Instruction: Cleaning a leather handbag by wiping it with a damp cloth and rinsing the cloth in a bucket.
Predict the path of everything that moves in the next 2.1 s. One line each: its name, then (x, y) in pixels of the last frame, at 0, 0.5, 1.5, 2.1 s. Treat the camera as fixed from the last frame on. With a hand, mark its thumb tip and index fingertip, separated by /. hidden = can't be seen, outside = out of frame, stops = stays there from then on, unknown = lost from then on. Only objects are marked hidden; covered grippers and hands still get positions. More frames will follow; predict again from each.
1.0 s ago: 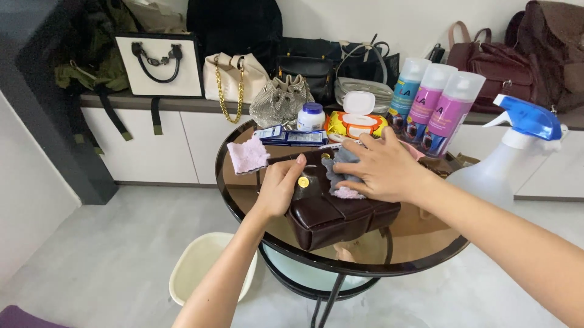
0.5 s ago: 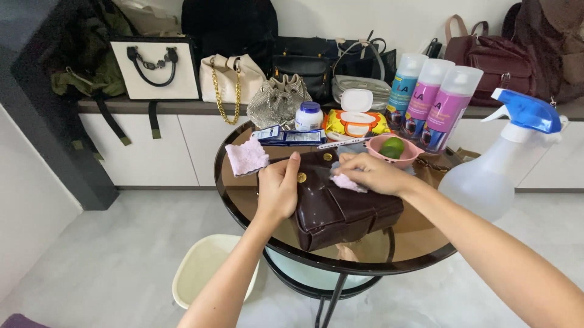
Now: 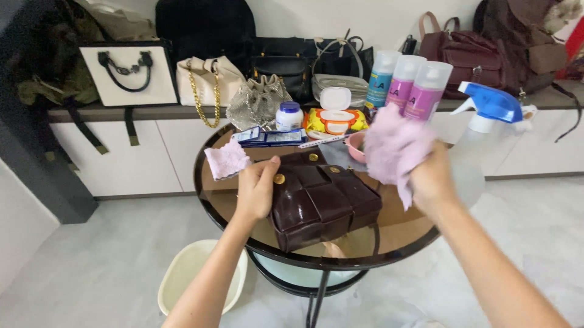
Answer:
grey and pink cleaning cloth: (398, 150) (344, 201) (311, 218) (316, 202)
right hand: (361, 169)/(354, 172) (320, 217)/(310, 198) (307, 244)/(289, 229) (316, 207)/(314, 220)

